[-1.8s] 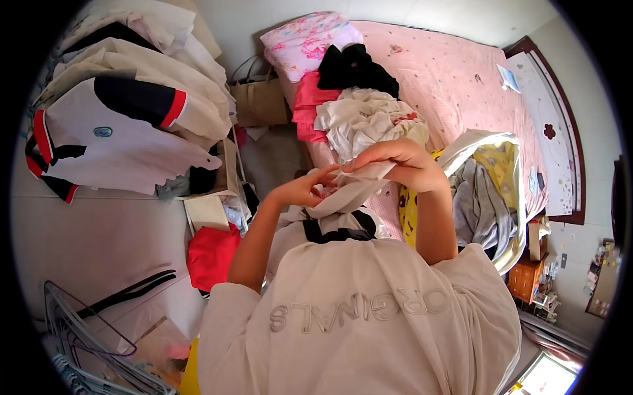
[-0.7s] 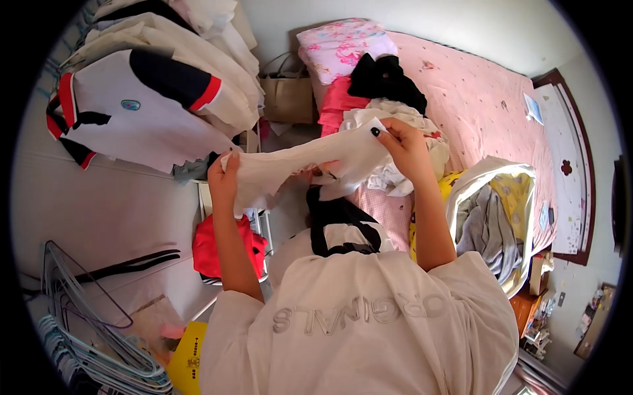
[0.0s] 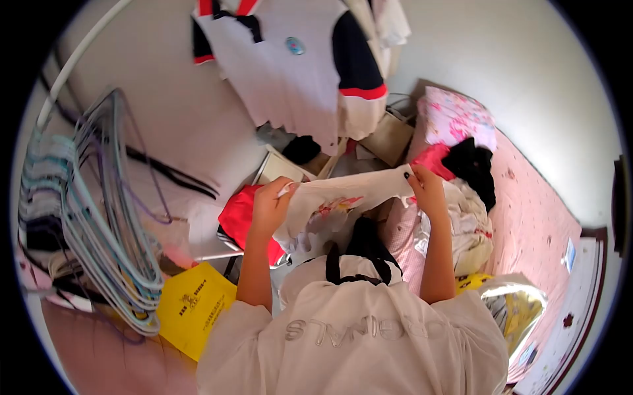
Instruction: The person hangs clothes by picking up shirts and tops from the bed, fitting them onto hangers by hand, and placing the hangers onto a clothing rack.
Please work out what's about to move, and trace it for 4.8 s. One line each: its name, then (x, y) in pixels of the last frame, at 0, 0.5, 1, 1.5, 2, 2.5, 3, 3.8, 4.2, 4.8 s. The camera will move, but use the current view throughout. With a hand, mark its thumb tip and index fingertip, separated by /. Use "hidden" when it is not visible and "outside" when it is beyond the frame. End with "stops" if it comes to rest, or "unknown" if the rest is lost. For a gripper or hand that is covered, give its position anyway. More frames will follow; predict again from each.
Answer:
small white T-shirt with colorful print: (336, 204) (293, 219) (282, 232) (289, 221) (293, 201) (315, 193) (347, 195) (344, 184) (333, 187) (313, 206)
purple hanger: (139, 163) (139, 163) (128, 128) (135, 102) (253, 78) (408, 166) (379, 162) (368, 155) (311, 156) (274, 172)
left hand: (294, 185)/(293, 186) (276, 197)/(278, 187) (270, 205)/(267, 197) (270, 196)/(271, 185) (264, 193)/(274, 167) (278, 179)/(296, 146) (327, 172)/(356, 144) (337, 155)/(324, 149) (322, 154)/(304, 148) (283, 168)/(281, 159)
right hand: (410, 177)/(409, 170) (291, 155)/(291, 129) (166, 182)/(156, 157) (171, 128)/(173, 125) (381, 114)/(366, 114) (481, 201)/(473, 207) (466, 195)/(463, 189) (447, 179)/(440, 183) (398, 172)/(372, 166) (336, 206)/(333, 197)

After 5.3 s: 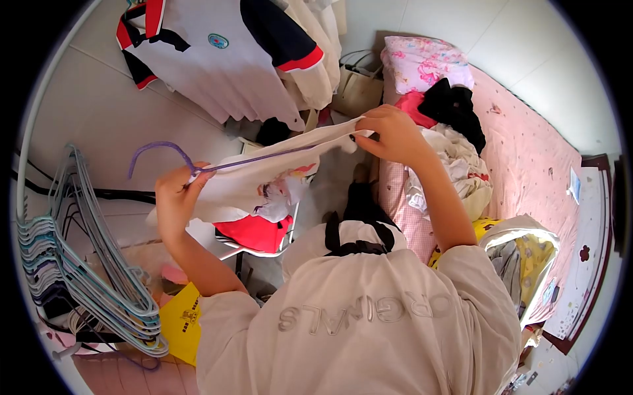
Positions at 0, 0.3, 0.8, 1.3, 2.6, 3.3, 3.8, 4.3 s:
small white T-shirt with colorful print: (272, 180) (294, 169) (305, 169) (303, 170) (313, 165) (301, 154) (289, 156) (279, 154)
purple hanger: (223, 166) (259, 156) (265, 151) (262, 149) (278, 104) (254, 94) (229, 99) (222, 79)
left hand: (208, 173)/(203, 166) (247, 161)/(240, 154) (253, 157)/(246, 153) (254, 155)/(250, 151) (243, 144)/(241, 141) (226, 132)/(225, 129) (207, 131)/(207, 130) (193, 131)/(191, 126)
right hand: (362, 137)/(363, 131) (366, 134)/(361, 127) (371, 141)/(365, 130) (357, 131)/(365, 118) (374, 113)/(383, 106) (373, 99)/(369, 79) (360, 118)/(360, 103) (345, 82)/(349, 72)

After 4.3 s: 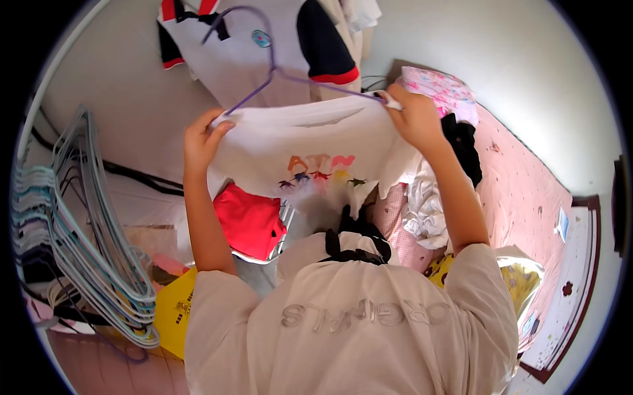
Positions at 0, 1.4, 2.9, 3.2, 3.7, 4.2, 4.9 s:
small white T-shirt with colorful print: (312, 158) (313, 135) (223, 72) (229, 67) (239, 75) (252, 65) (251, 53)
purple hanger: (277, 74) (260, 58) outside stops
left hand: (227, 119)/(225, 113) (233, 96)/(227, 84) (301, 132)/(268, 107) (280, 124)/(263, 111) (275, 137)/(257, 122) (241, 15)/(188, 8) outside
right hand: (383, 104)/(387, 96) (368, 86)/(382, 89) (236, 18)/(242, 6) (286, 86)/(293, 80) (345, 123)/(347, 111) (350, 119)/(351, 98) (398, 88)/(403, 69)

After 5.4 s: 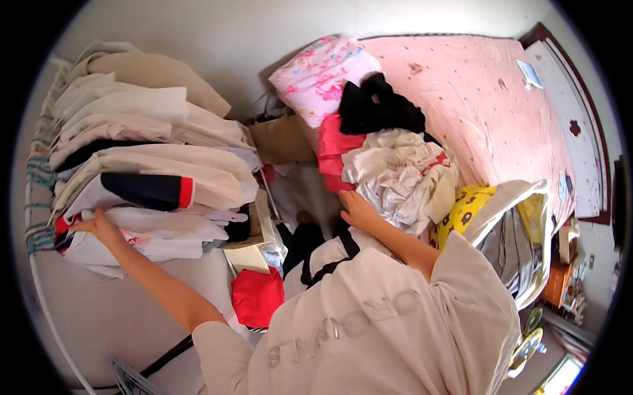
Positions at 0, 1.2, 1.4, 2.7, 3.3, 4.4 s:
small white T-shirt with colorful print: (143, 240) (144, 253) stops
cream T-shirt with red lettering: (410, 163) (410, 163) (410, 163) (414, 142) (351, 140) (297, 163)
left hand: (97, 206)/(73, 225) (324, 213)/(326, 197) (329, 208)/(333, 193) (323, 206)/(325, 196) (319, 161)/(291, 129) (238, 136)/(257, 131)
right hand: (342, 212)/(342, 190) (394, 203)/(393, 197) (382, 209)/(384, 201) (432, 106)/(432, 101) (362, 110)/(355, 105) (307, 185)/(308, 153)

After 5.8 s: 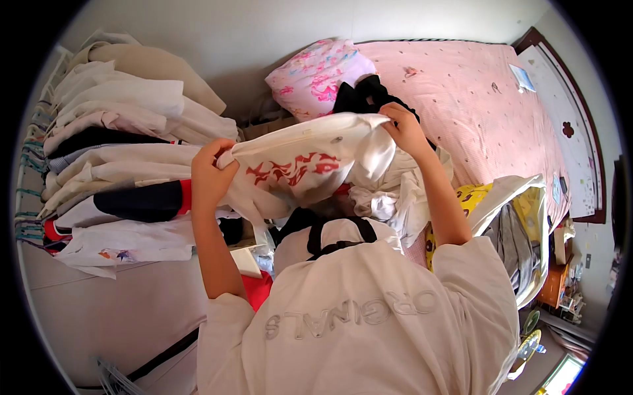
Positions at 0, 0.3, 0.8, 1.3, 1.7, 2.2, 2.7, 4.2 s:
cream T-shirt with red lettering: (302, 166) (336, 148) (326, 171) (335, 170) (331, 172) (331, 173) (315, 200) (290, 193)
small cream garment: (413, 202) (413, 202) (425, 196) (486, 110) (444, 161) stops
crumpled white garment: (376, 202) (376, 202) (376, 202) (376, 202) (388, 197) (387, 188) stops
left hand: (233, 158)/(232, 141) (254, 138)/(257, 132) (293, 126)/(288, 123) (297, 134)/(293, 128) (287, 143)/(281, 139) (290, 158)/(291, 145) (283, 181)/(295, 167) (235, 181)/(234, 179)
right hand: (383, 120)/(380, 113) (409, 110)/(414, 105) (399, 203)/(399, 198) (494, 123)/(494, 116) (374, 218)/(385, 193) (448, 169)/(461, 161) (303, 182)/(292, 178) (332, 147)/(328, 139)

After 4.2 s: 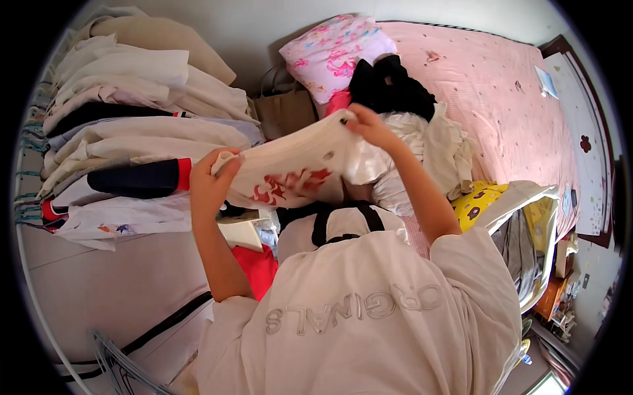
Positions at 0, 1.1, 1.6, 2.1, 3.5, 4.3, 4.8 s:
cream T-shirt with red lettering: (295, 173) (332, 141) (382, 125) (402, 121) (395, 121) (407, 117) (393, 118)
left hand: (235, 158)/(235, 155) (309, 90)/(309, 79) (312, 81)/(308, 69) (308, 135)/(315, 126) (352, 154)/(340, 152) (335, 135)/(343, 136) (353, 158)/(349, 157)
right hand: (345, 126)/(341, 117) (364, 121)/(361, 108) (509, 107)/(506, 105) (512, 146)/(505, 146) (421, 173)/(421, 175) (492, 153)/(491, 154) (470, 152)/(468, 152)

